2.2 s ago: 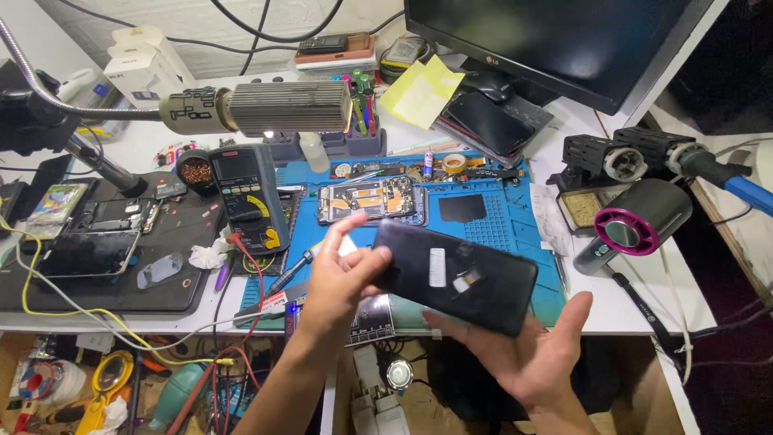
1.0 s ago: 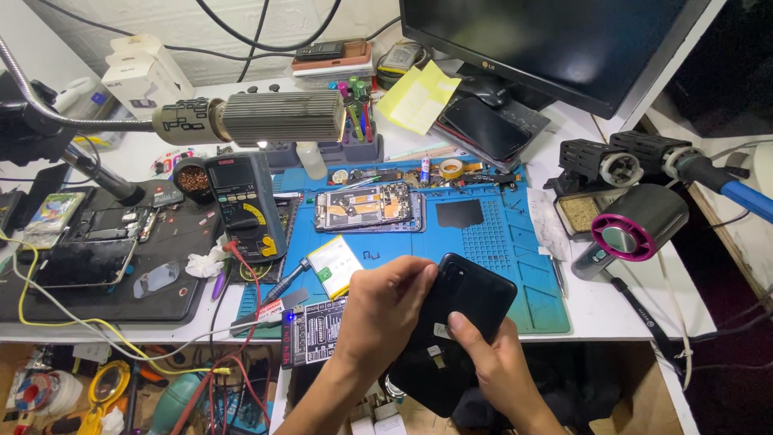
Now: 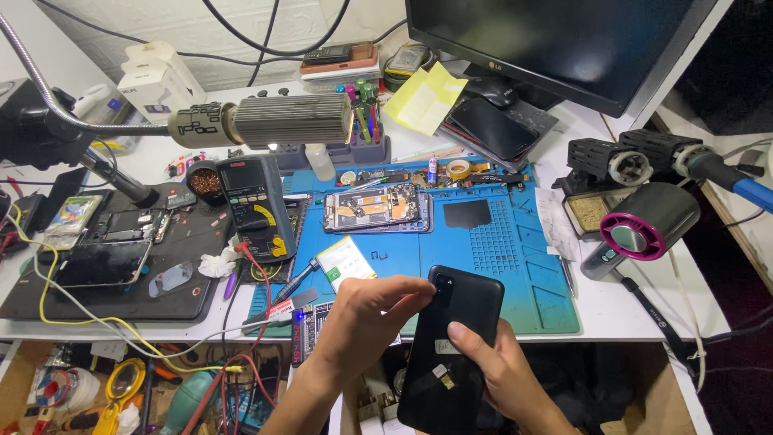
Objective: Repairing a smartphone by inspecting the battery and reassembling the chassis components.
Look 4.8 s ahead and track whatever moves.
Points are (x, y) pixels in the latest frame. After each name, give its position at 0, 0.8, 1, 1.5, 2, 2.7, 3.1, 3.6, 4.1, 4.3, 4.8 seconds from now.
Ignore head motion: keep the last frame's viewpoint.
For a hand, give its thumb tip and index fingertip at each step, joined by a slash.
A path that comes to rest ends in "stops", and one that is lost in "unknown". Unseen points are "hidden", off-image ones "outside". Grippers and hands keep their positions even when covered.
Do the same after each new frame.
black smartphone: (451, 348) (448, 357) (450, 357) (456, 349) (453, 348) (460, 350) (491, 354) (515, 284) stops
left hand: (428, 298)/(430, 293) (416, 311)/(415, 294) (419, 308)/(418, 301) (401, 293)/(396, 285) (421, 286)/(422, 294) (436, 290)/(431, 291) (433, 289)/(427, 298) (427, 314)/(432, 318) (434, 334)/(434, 333) (436, 332)/(435, 335) (422, 338)/(427, 298)
right hand: (453, 322)/(437, 315) (446, 334)/(432, 329) (449, 334)/(442, 324) (460, 324)/(453, 312) (453, 325)/(443, 325) (467, 318)/(457, 300) (498, 320)/(454, 320) (566, 279)/(524, 253) (578, 288)/(529, 253) (580, 288)/(530, 256) (595, 292)/(526, 253)

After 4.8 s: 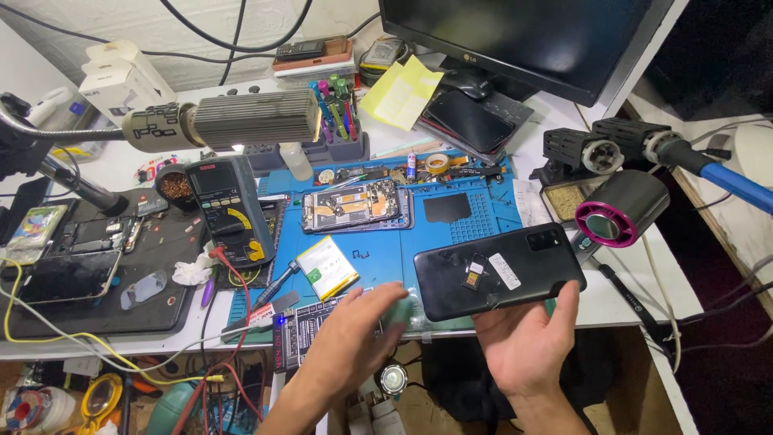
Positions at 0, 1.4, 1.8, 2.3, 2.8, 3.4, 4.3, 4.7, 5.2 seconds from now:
black smartphone: (499, 272) (445, 318) (439, 319) (440, 320) (440, 316) (438, 321) (441, 331) (459, 342) (549, 324)
left hand: (405, 334)/(409, 294) (417, 289)/(393, 316) (413, 292)/(387, 318) (412, 290)/(384, 319) (413, 297)/(401, 310) (404, 295)/(406, 302) (421, 311)/(421, 298) (424, 306)/(425, 325) (414, 293)/(409, 300)
right hand: (573, 280)/(505, 244) (451, 304)/(435, 295) (444, 308)/(427, 302) (444, 308)/(427, 305) (446, 307)/(429, 300) (444, 307)/(427, 302) (455, 315)/(440, 296) (476, 323)/(438, 301) (541, 293)/(512, 270)

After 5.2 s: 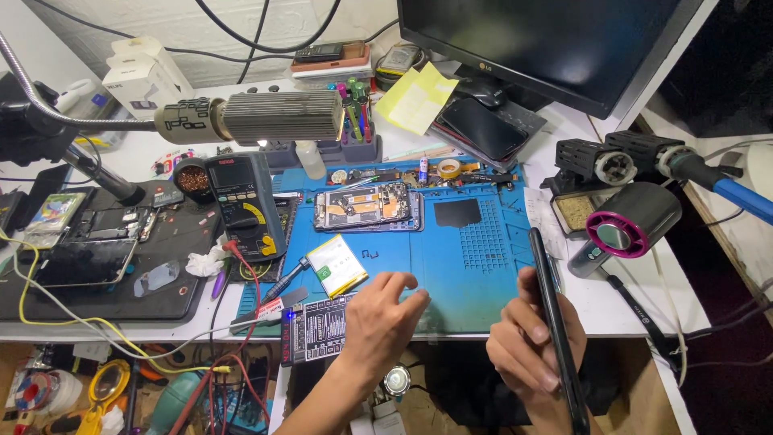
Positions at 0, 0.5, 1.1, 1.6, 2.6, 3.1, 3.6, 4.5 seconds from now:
black smartphone: (558, 329) (529, 323) (500, 287) (516, 306) (558, 317) (557, 321) (536, 349) (450, 267)
left hand: (423, 294)/(418, 301) (421, 336)/(423, 313) (413, 292)/(421, 302) (428, 307)/(409, 311) (405, 302)/(416, 303) (391, 300)/(418, 281) (444, 319)/(446, 273) (448, 283)/(450, 266)
right hand: (551, 299)/(524, 274) (538, 288)/(503, 264) (532, 282)/(505, 263) (543, 282)/(515, 255) (552, 289)/(526, 268) (551, 288)/(527, 269) (526, 300)/(493, 299) (494, 306)/(474, 252)

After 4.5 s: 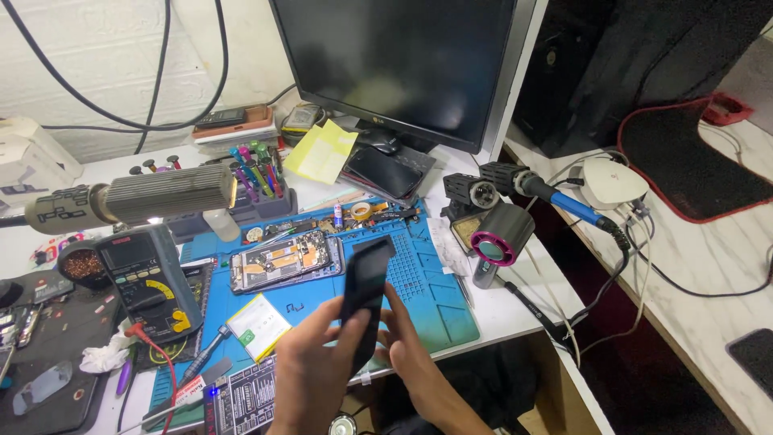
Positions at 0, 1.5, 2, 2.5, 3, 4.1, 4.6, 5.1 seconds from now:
black smartphone: (362, 304) (383, 324) (381, 356) (376, 362) (386, 365) (378, 359) (391, 369) (388, 373)
left hand: (363, 320)/(364, 303) (386, 345)/(362, 284) (364, 380)/(357, 335) (351, 374)/(352, 354) (352, 405)/(362, 333) (408, 411)/(366, 332) (376, 423)/(370, 342) (400, 417)/(370, 347)
right hand: (403, 332)/(385, 285) (393, 329)/(392, 284) (367, 374)/(380, 334) (365, 377)/(379, 339) (383, 343)/(362, 320) (379, 343)/(357, 318) (399, 331)/(389, 336) (392, 333)/(379, 343)

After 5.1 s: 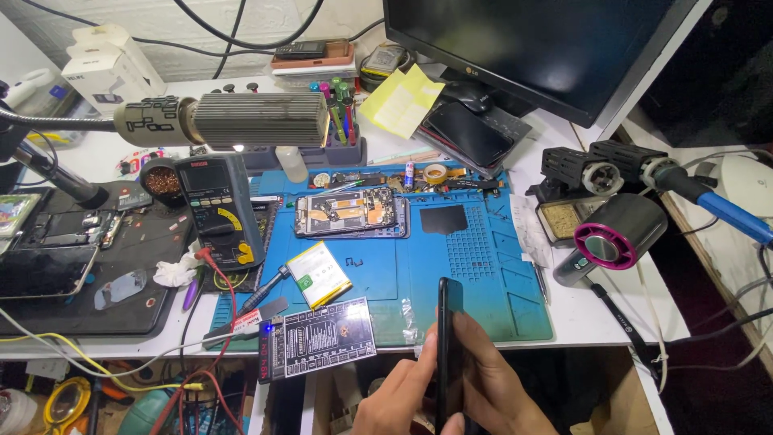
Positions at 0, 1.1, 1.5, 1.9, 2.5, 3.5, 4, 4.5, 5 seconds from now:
black smartphone: (449, 356) (442, 364) (447, 364) (455, 355) (470, 337) (472, 346) (472, 337) (479, 321) (476, 324)
flat metal pry tool with red label: (246, 320) (246, 320) (246, 320) (246, 320) (246, 320) (246, 320) (246, 320) (261, 310) (266, 308)
left hand: (462, 409)/(437, 326) (414, 307)/(425, 285) (419, 313)/(428, 280) (428, 339)/(434, 278) (435, 388)/(470, 371) (427, 424)/(448, 403) (405, 422)/(410, 378) (255, 314)/(260, 304) (263, 312)/(258, 305)
right hand: (456, 314)/(440, 320) (437, 323)/(420, 298) (442, 320)/(433, 295) (462, 305)/(457, 283) (483, 295)/(482, 296) (492, 297)/(493, 292) (495, 292)/(480, 287) (505, 288)/(488, 293) (501, 289)/(487, 296)

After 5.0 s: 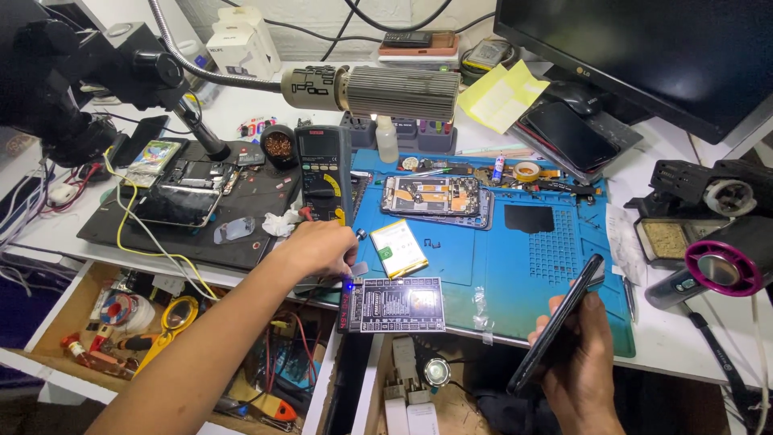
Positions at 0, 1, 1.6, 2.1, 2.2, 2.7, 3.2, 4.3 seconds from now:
black smartphone: (557, 324) (557, 326) (555, 326) (556, 331) (566, 340) (614, 352) (570, 352) (532, 375)
flat metal pry tool with red label: (350, 271) hidden hidden hidden hidden (547, 294) stops
small dark screwdriver: (359, 237) (350, 260) (351, 269) (351, 269) (351, 269) (351, 269) hidden hidden
left hand: (347, 273)/(343, 267) (336, 250)/(330, 253) (329, 231)/(336, 225) (324, 204)/(327, 196) (353, 192)/(358, 187) (542, 265)/(543, 255) (368, 292)/(397, 265) (394, 335)/(389, 259)
right hand: (591, 294)/(573, 300) (595, 295)/(574, 285) (594, 295)/(573, 285) (591, 297)/(567, 284) (600, 302)/(571, 285) (642, 314)/(601, 286) (595, 306)/(560, 288) (531, 317)/(504, 311)

